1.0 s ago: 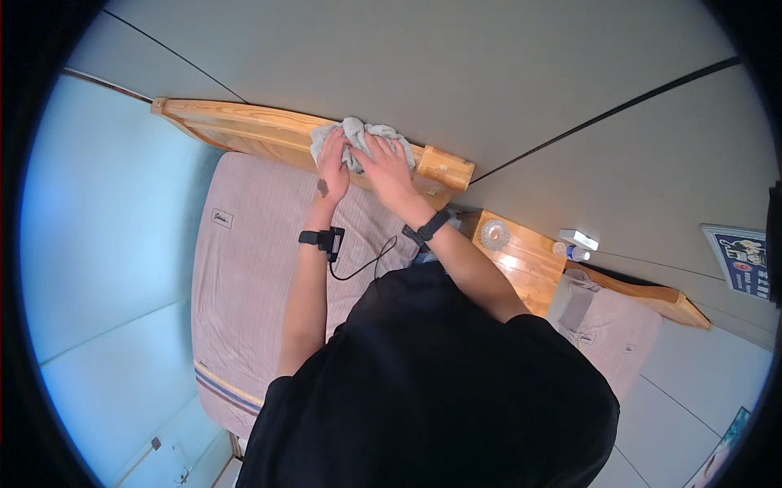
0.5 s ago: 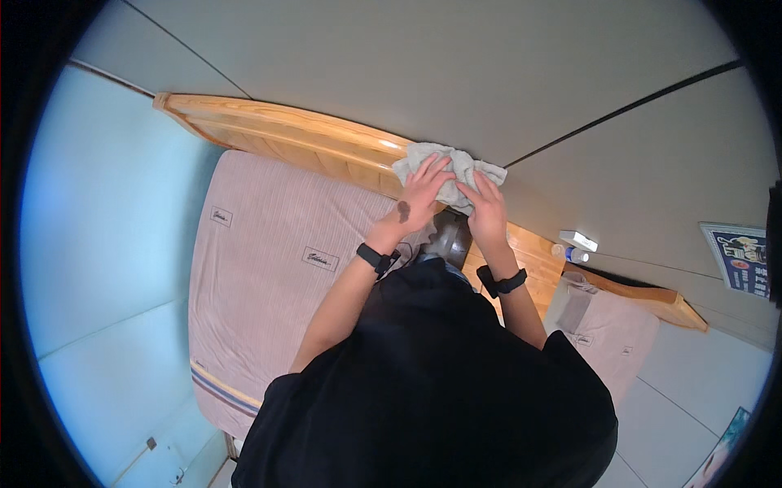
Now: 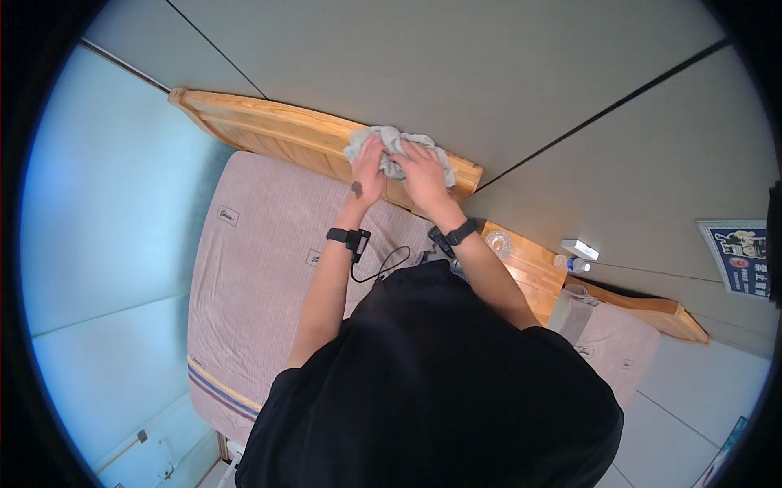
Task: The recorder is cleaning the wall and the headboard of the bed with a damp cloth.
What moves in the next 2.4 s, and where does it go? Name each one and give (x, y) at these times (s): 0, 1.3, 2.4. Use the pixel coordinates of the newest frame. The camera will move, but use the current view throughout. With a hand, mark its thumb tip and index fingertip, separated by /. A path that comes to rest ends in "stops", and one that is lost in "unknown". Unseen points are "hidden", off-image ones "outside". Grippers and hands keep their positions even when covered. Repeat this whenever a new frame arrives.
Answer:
light gray cloth: (398, 151) (532, 106) (514, 52)
left hand: (376, 169)/(387, 150) (501, 131)/(533, 107) (489, 89)/(520, 52)
right hand: (406, 172)/(395, 157) (544, 143)/(546, 122) (536, 105)/(537, 69)

